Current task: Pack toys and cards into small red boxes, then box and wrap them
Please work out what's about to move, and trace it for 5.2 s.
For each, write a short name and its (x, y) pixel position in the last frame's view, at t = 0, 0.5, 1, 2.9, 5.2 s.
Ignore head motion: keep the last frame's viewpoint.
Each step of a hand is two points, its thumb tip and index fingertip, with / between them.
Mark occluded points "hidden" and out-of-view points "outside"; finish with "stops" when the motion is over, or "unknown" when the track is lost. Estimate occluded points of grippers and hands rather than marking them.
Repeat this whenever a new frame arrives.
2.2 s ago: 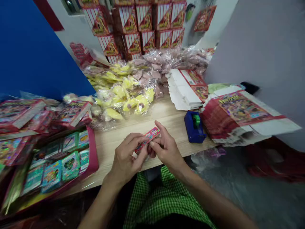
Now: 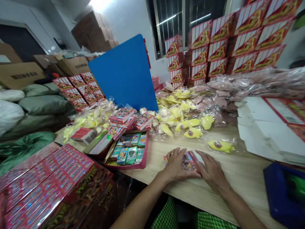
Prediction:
small red holographic box with open flap: (185, 163) (187, 157) (185, 159) (195, 120) (195, 120)
red and white display carton: outside outside outside outside (193, 169)
right hand: (199, 161)/(194, 153) (204, 157)/(202, 154) (203, 159)/(199, 154) outside unknown

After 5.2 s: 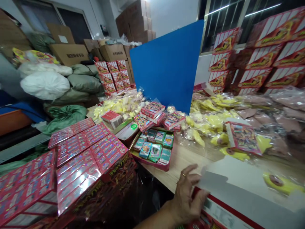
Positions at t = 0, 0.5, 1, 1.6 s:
red and white display carton: (243, 200) (231, 185) outside outside
left hand: (207, 196)/(205, 181) (211, 206)/(211, 193) (213, 225)/(229, 211) (225, 203)/(216, 172)

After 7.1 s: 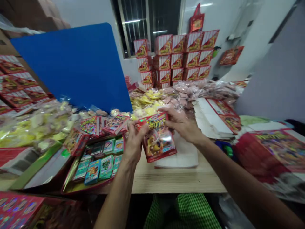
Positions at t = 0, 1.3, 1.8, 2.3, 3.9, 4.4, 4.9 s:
first bunch of small red boxes: (157, 136) (187, 134) stops
second bunch of small red boxes: (116, 124) (116, 124) (132, 128) (158, 133) (187, 144) stops
small red holographic box: (74, 142) (74, 142) (74, 142) (74, 142) (74, 142) (74, 142) (128, 132)
left hand: (153, 125)/(143, 121) (131, 124)/(125, 121) unknown
right hand: (166, 121)/(160, 109) (205, 149)/(207, 139) (191, 149)/(187, 140) (163, 127)/(170, 111) (202, 152)/(189, 145) unknown

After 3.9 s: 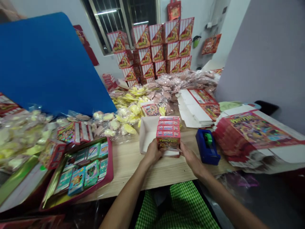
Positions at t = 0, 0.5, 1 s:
small red holographic box: (52, 155) (49, 155) (107, 135)
left hand: (169, 150)/(166, 141) (50, 148)/(60, 147) (98, 148)/(94, 146)

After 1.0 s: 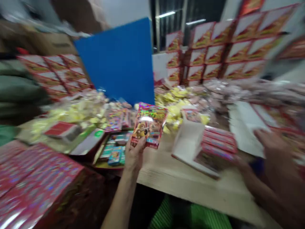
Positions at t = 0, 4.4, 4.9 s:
thick stack of small red boxes: (119, 120) (151, 148) (189, 133)
left hand: (144, 135)/(138, 132) (160, 168)/(157, 152) (193, 153)/(189, 144)
right hand: (233, 160)/(253, 127) (202, 137)/(196, 122) (215, 145)/(210, 133)

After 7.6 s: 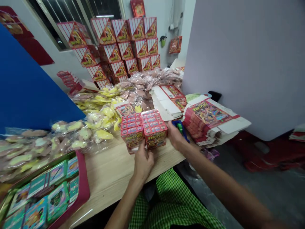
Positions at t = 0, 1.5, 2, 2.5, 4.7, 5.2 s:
small red holographic box with open flap: (126, 110) (126, 110) (126, 110) (124, 112) (132, 159) (132, 159)
yellow toy in clear bag: hidden (152, 119) (152, 119) (152, 119) (151, 129) (151, 128)
red and white display carton: (145, 140) (69, 155) (34, 155) (57, 146) stops
first bunch of small red boxes: (151, 115) (81, 115) (51, 126) stops
second bunch of small red boxes: (154, 125) (88, 127) (54, 136) (55, 133) stops
small red holographic box: (156, 137) (99, 141) (63, 148) stops
thick stack of small red boxes: (132, 130) (27, 156) (6, 155) (21, 149) stops
right hand: (165, 120)/(155, 118) (100, 126)/(93, 127) unknown

